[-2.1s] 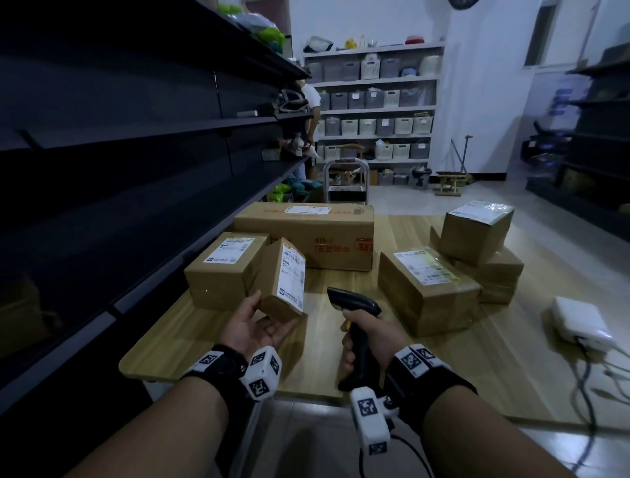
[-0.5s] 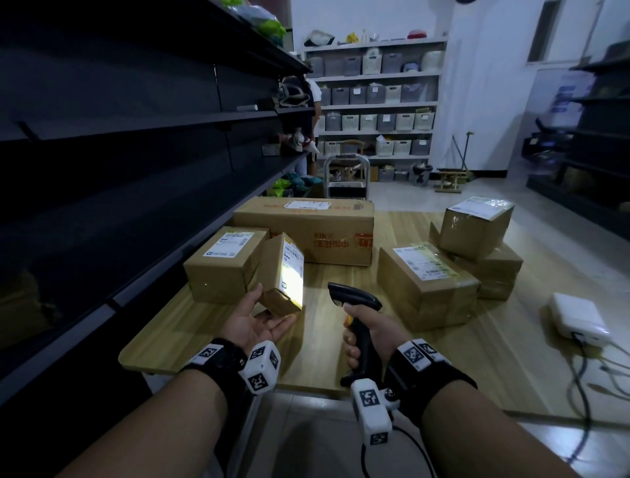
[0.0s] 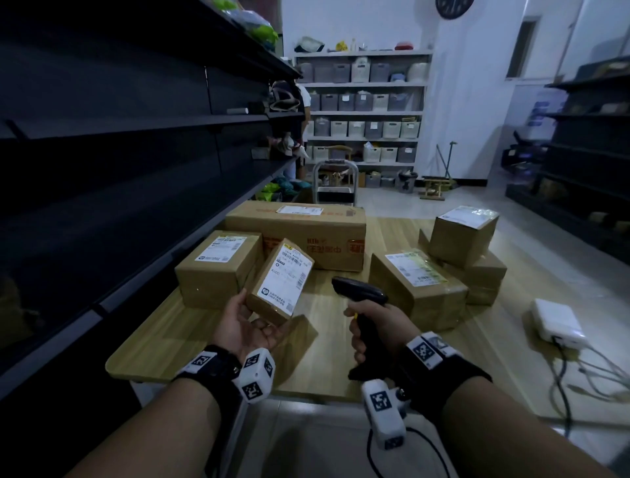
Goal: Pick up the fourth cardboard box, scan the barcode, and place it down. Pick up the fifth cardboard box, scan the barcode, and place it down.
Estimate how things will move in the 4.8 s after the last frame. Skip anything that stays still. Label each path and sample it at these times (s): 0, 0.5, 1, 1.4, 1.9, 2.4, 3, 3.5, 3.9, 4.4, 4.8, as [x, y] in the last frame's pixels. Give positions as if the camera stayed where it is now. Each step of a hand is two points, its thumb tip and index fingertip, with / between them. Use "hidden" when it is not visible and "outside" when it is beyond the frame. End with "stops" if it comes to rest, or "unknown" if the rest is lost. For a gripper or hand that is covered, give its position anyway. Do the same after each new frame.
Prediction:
black barcode scanner: [367, 317] [380, 282] [380, 279] [383, 280] [408, 297] [457, 285] [494, 270] [498, 259] [409, 273] [369, 295] [366, 298]
small narrow cardboard box: [281, 282] [280, 280] [279, 280] [278, 280] [279, 281] [348, 260] [429, 261] stops
medium cardboard box with white label: [219, 267] [219, 267] [219, 267] [219, 267] [219, 267] [219, 267] [219, 267] [219, 267] [219, 267] [224, 260] [279, 282]
left hand: [249, 291]/[271, 298] [250, 293]/[271, 298] [250, 294]/[269, 298] [250, 294]/[267, 296] [249, 294]/[267, 300] [314, 264]/[337, 270] [403, 269]/[406, 276] [358, 277]/[358, 277] [278, 255]/[276, 250] [251, 269]/[235, 273] [314, 289]/[301, 290]
right hand: [344, 308]/[347, 316] [355, 277]/[362, 284] [358, 275]/[363, 280] [358, 270]/[373, 284] [385, 283]/[390, 299] [437, 263]/[431, 274] [479, 247]/[466, 254] [485, 236]/[479, 245] [389, 258]/[391, 268] [348, 272]/[348, 283] [349, 278]/[345, 286]

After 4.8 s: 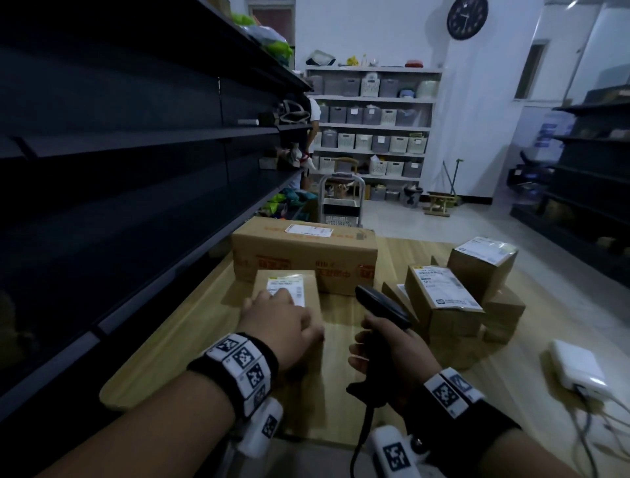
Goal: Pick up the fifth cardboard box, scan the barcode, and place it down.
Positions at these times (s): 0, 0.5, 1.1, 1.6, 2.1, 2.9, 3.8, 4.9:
black barcode scanner: [380, 337] [391, 333] [376, 329] [392, 336] [411, 323] [412, 324] [410, 321] [538, 268]
medium cardboard box with white label: [286, 310] [316, 329] [315, 318] [310, 312] [312, 309] [313, 309] [313, 310] [426, 251]
left hand: [324, 323]/[310, 321] [286, 311]/[277, 307] [295, 332]/[283, 317] [297, 347]/[273, 322] [306, 351]/[264, 306] [310, 347]/[271, 310] [308, 350]/[274, 309] [412, 239]/[392, 249]
right hand: [363, 315]/[357, 321] [373, 318]/[374, 315] [353, 322]/[358, 316] [367, 330]/[368, 330] [391, 335]/[390, 328] [390, 336]/[389, 335] [390, 335]/[386, 331] [505, 252]/[502, 249]

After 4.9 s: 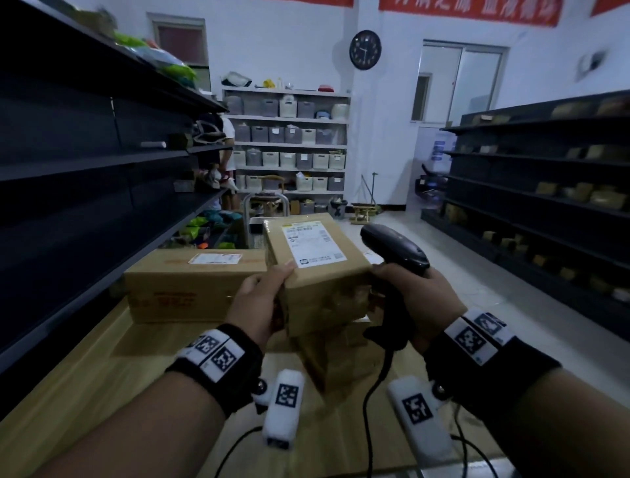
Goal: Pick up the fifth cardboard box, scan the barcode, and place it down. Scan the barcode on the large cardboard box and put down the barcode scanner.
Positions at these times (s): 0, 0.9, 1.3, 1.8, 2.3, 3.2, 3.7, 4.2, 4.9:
black barcode scanner: [396, 279] [389, 288] [356, 305] [334, 287] [278, 248] [253, 258] [251, 253] [259, 250] [255, 261]
medium cardboard box with white label: [317, 271] [295, 286] [270, 340] stops
left hand: [293, 264]/[284, 274] [270, 277]/[269, 290] [255, 330]/[243, 344] [229, 313]/[220, 319] [202, 281]/[189, 250] [188, 292]/[190, 275] [185, 296]/[187, 282] [184, 299]/[188, 281] [185, 303]/[186, 278]
right hand: [368, 268]/[371, 264] [369, 279]/[367, 278] [335, 297]/[336, 301] [311, 276]/[313, 287] [254, 243]/[263, 251] [231, 263]/[245, 270] [231, 256]/[244, 263] [239, 252]/[248, 258] [236, 263]/[245, 271]

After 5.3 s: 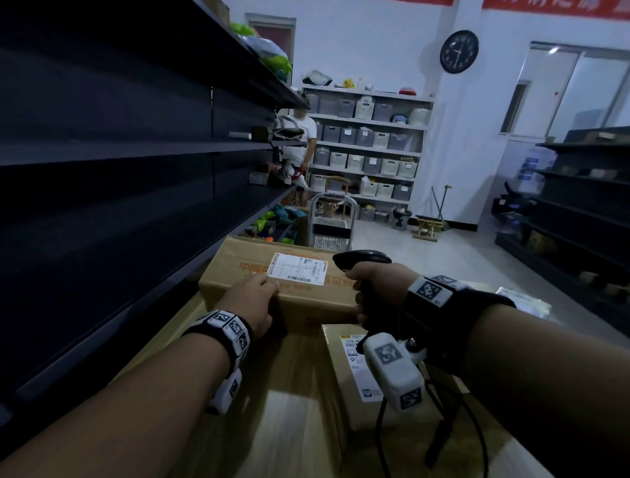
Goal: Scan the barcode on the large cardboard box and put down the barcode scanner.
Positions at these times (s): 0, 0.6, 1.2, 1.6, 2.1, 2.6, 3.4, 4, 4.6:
black barcode scanner: [368, 282] [399, 303] [511, 368] outside outside outside outside outside outside
left hand: [268, 312]/[278, 280] [277, 313]/[277, 268] [392, 356]/[390, 337] outside outside outside outside outside outside/[605, 476]
right hand: [345, 280]/[354, 290] [373, 283]/[377, 296] [479, 332]/[481, 347] outside outside outside outside outside outside

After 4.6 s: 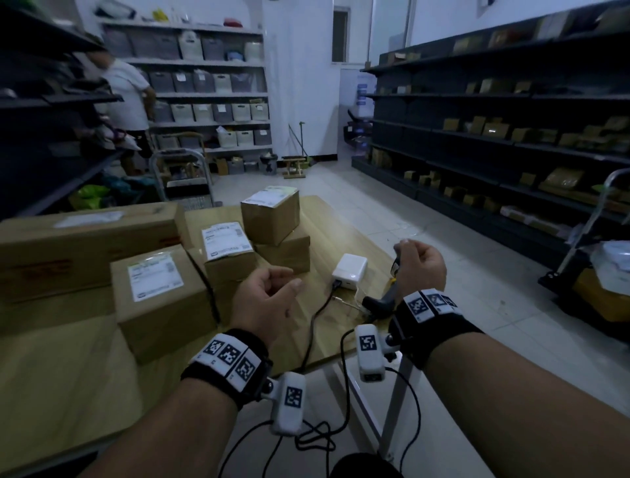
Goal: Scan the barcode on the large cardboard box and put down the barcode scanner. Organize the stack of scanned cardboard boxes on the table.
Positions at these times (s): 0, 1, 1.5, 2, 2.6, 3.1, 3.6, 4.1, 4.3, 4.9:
medium cardboard box with white label: [162, 299] [162, 298] [164, 297] [156, 302] [33, 329] outside outside stops
left hand: [296, 280]/[292, 276] [126, 294]/[100, 294] [129, 302]/[127, 301] [119, 309]/[121, 307] outside outside outside [57, 291]/[54, 289] [144, 272]/[137, 270] [203, 258]/[191, 255]
right hand: [405, 240]/[403, 243] [269, 244]/[266, 262] [255, 250]/[268, 265] [228, 281]/[212, 300] [93, 301]/[65, 324] outside [14, 290]/[17, 308] [204, 252]/[184, 265] [261, 241]/[245, 253] [251, 242]/[248, 265]

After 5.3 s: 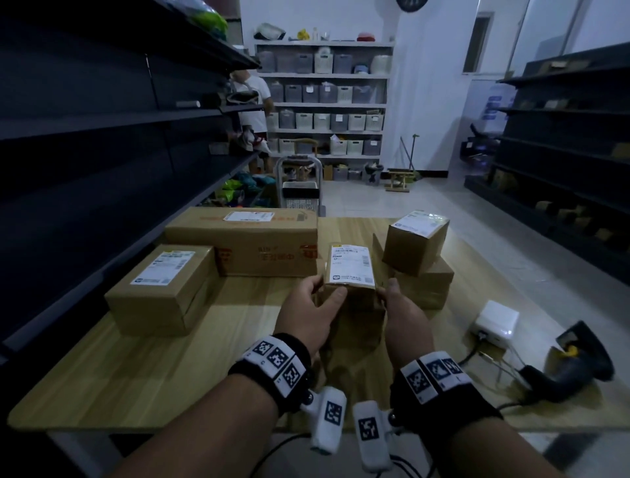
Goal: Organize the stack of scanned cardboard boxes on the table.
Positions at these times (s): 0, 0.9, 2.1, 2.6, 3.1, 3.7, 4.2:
small narrow cardboard box: [350, 276] [155, 250] [151, 256] stops
taped cardboard box with yellowish label: [352, 323] [352, 323] [352, 323] [350, 299] [294, 296] [237, 297] [223, 284]
left hand: [343, 284]/[327, 273] [122, 256]/[130, 254] [272, 289]/[269, 286] [325, 300]/[320, 291] [272, 301]/[270, 290] [231, 315]/[242, 296] [206, 301]/[220, 292]
right hand: [390, 281]/[368, 292] [158, 243]/[161, 269] [361, 268]/[347, 278] [393, 295]/[396, 291] [329, 298]/[324, 294] [258, 305]/[258, 292] [237, 295]/[243, 276]

